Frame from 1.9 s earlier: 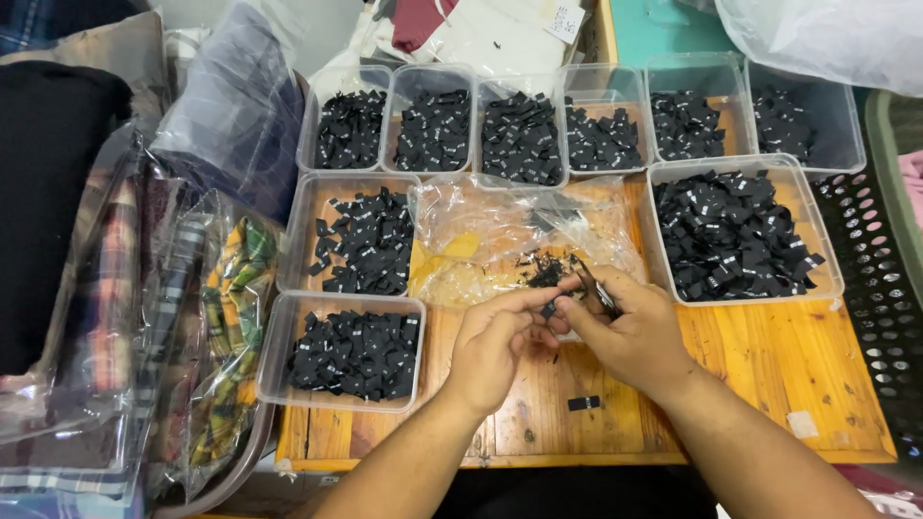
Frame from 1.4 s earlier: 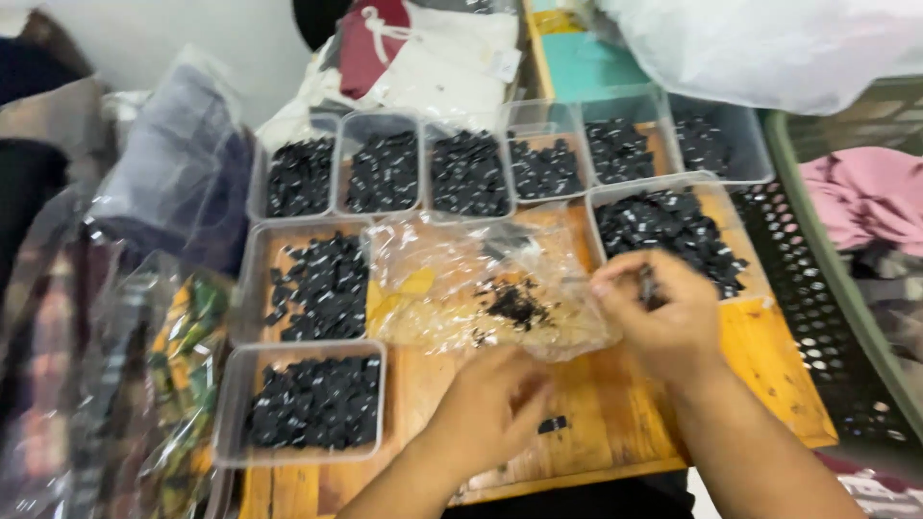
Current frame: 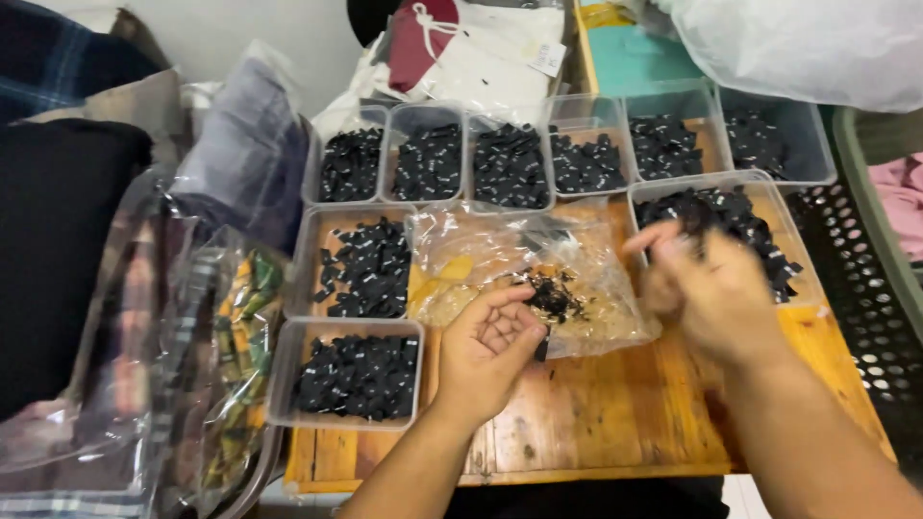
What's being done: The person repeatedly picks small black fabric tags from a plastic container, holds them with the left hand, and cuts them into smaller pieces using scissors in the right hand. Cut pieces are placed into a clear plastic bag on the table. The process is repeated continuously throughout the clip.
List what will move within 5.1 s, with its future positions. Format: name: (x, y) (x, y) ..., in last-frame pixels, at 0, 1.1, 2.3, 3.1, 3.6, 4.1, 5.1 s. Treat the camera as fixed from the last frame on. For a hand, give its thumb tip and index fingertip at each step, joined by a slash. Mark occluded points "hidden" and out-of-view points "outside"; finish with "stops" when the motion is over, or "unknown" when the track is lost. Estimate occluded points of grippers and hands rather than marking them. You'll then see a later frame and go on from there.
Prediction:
small black thread snips: (694, 223) (606, 298) (595, 303) (596, 305) (564, 319) (558, 329) (557, 330)
small black fabric tag: (541, 349) (554, 314) (545, 314) (546, 313) (536, 315) (540, 323) (542, 323)
left hand: (542, 327)/(529, 289) (550, 374)/(548, 378) (547, 329)/(541, 302) (541, 321)/(541, 305) (531, 317)/(534, 310) (535, 323)/(540, 319) (535, 325)/(540, 319)
right hand: (647, 255)/(619, 268) (567, 307)/(566, 301) (554, 310)/(553, 302) (555, 313)/(555, 307) (575, 327)/(562, 346) (570, 336)/(563, 353) (569, 336)/(567, 360)

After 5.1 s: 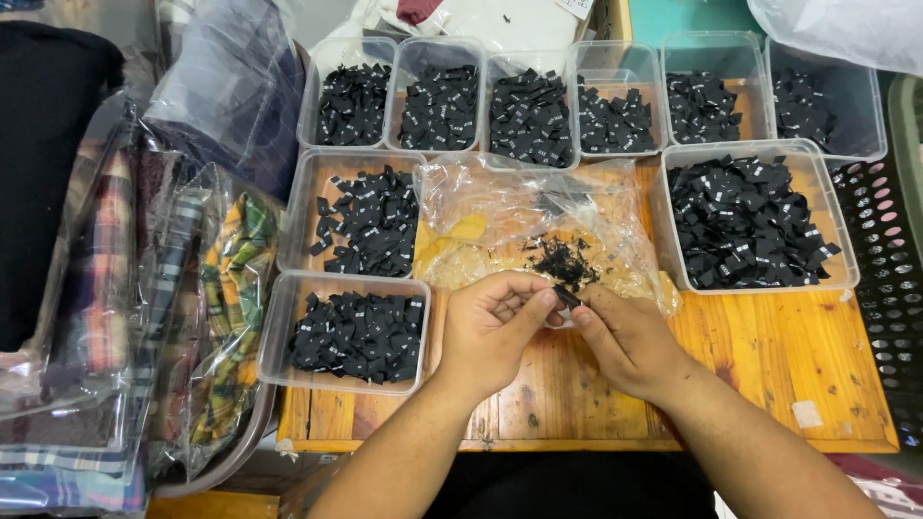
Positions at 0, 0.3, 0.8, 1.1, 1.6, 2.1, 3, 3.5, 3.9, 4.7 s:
small black thread snips: (571, 300) (571, 298) (570, 298) (571, 299) (571, 300) (577, 288) (594, 285) (590, 283) (593, 285) (610, 291)
small black fabric tag: (560, 293) (559, 291) (557, 291) (559, 292) (559, 292) (557, 290) (538, 278) (545, 287) (538, 293) (571, 292)
left hand: (553, 295)/(558, 289) (554, 295)/(559, 289) (553, 295)/(558, 288) (554, 297)/(560, 290) (554, 297)/(560, 290) (553, 292)/(558, 288) (543, 290)/(546, 263) (544, 289)/(552, 279) (541, 296)/(545, 290) (568, 307)/(555, 261)
right hand: (584, 307)/(579, 332) (582, 308)/(577, 330) (581, 306)/(580, 330) (580, 308)/(577, 330) (580, 309)/(580, 331) (590, 299)/(585, 329) (582, 289)/(583, 266) (582, 293)/(573, 242) (577, 292)/(574, 248) (586, 305)/(579, 288)

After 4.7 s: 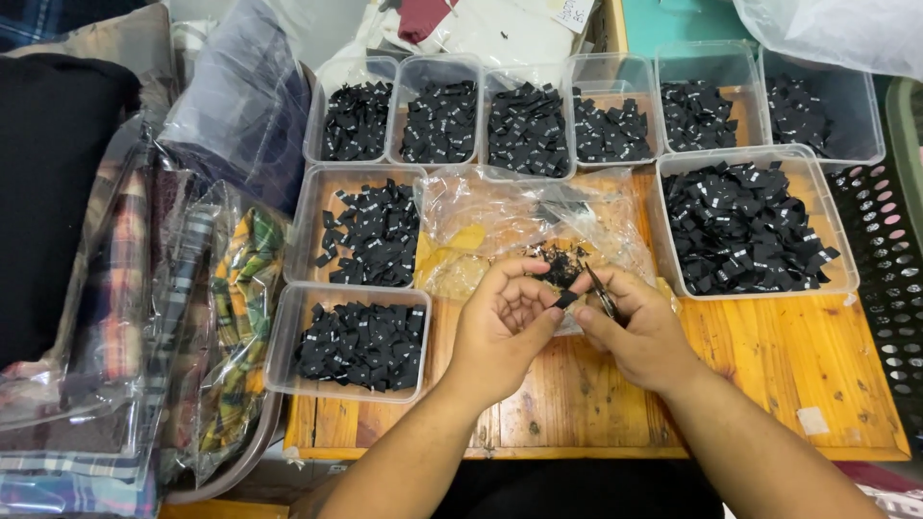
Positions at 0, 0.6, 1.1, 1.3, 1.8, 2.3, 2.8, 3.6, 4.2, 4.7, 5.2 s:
small black thread snips: (604, 297) (609, 285) (599, 297) (577, 293) (575, 308) (577, 310) stops
small black fabric tag: (565, 298) (566, 292) (552, 288) (549, 286) (547, 292) stops
left hand: (562, 313)/(549, 269) (558, 302)/(561, 285) (544, 292)/(547, 280) (543, 291)/(547, 282) (542, 298)/(545, 285) (547, 301)/(550, 290) (547, 302)/(550, 292) stops
right hand: (581, 311)/(574, 295) (575, 294)/(573, 295) (608, 288)/(578, 284) (589, 299)/(574, 287) (567, 315)/(562, 290) (570, 317)/(563, 294) (568, 317)/(563, 298) (574, 324)/(568, 302) stops

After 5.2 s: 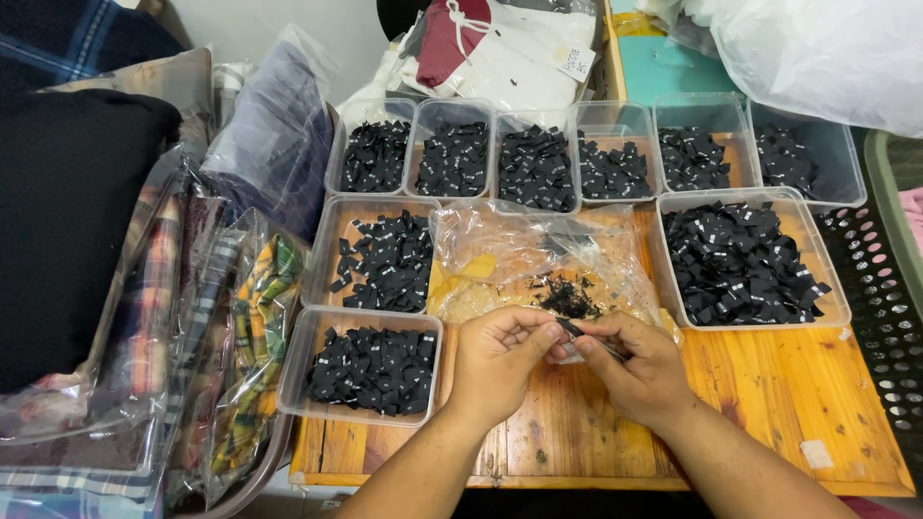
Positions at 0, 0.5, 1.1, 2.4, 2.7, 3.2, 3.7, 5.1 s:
small black thread snips: (590, 339) (600, 324) (598, 314) (757, 262) (880, 139) (852, 160) (736, 236) (762, 225)
small black fabric tag: (561, 321) (547, 311) (544, 316) (682, 262) (825, 147) hidden hidden hidden
left hand: (556, 330)/(559, 324) (535, 313)/(550, 304) (517, 317)/(548, 303) (571, 332)/(574, 306) (571, 333)/(571, 293) (576, 333)/(575, 296) (568, 332)/(570, 302) (593, 328)/(600, 310)
right hand: (583, 346)/(579, 329) (588, 326)/(592, 302) (604, 319)/(595, 273) (725, 235)/(728, 243) (831, 146)/(830, 157) (836, 149)/(823, 138) (725, 247)/(720, 222) (742, 237)/(744, 239)

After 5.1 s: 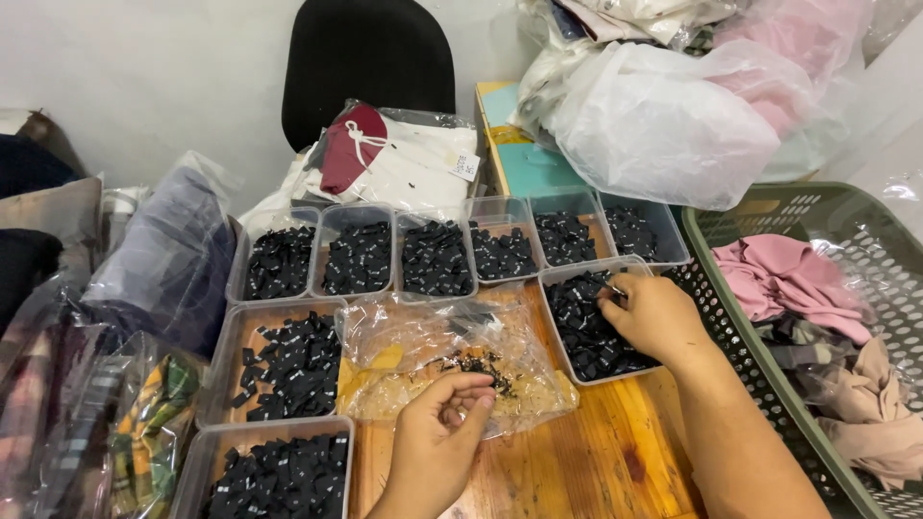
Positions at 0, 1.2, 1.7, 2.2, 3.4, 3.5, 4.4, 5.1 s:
small black thread snips: (614, 290) (544, 356) (527, 378) (522, 386) (517, 379) (517, 378) (490, 391) (488, 394)
small black fabric tag: hidden (502, 377) (483, 384) (484, 390) (469, 397) (480, 395) (468, 384) (469, 387)
small black fabric tag: hidden (498, 421) (481, 410) (476, 414) (481, 469) stops
left hand: (490, 399)/(495, 381) (487, 407)/(495, 404) (471, 378)/(488, 376) (475, 385)/(474, 372) (472, 402)/(477, 382) (469, 393)/(471, 377) (464, 392)/(465, 381) (464, 391)/(470, 387)
right hand: (602, 301)/(605, 302) (508, 374)/(510, 385) (495, 388)/(483, 376) (492, 395)/(486, 399) (489, 394)/(485, 390) (496, 389)/(486, 386) (497, 406)/(492, 392) (494, 406)/(490, 395)

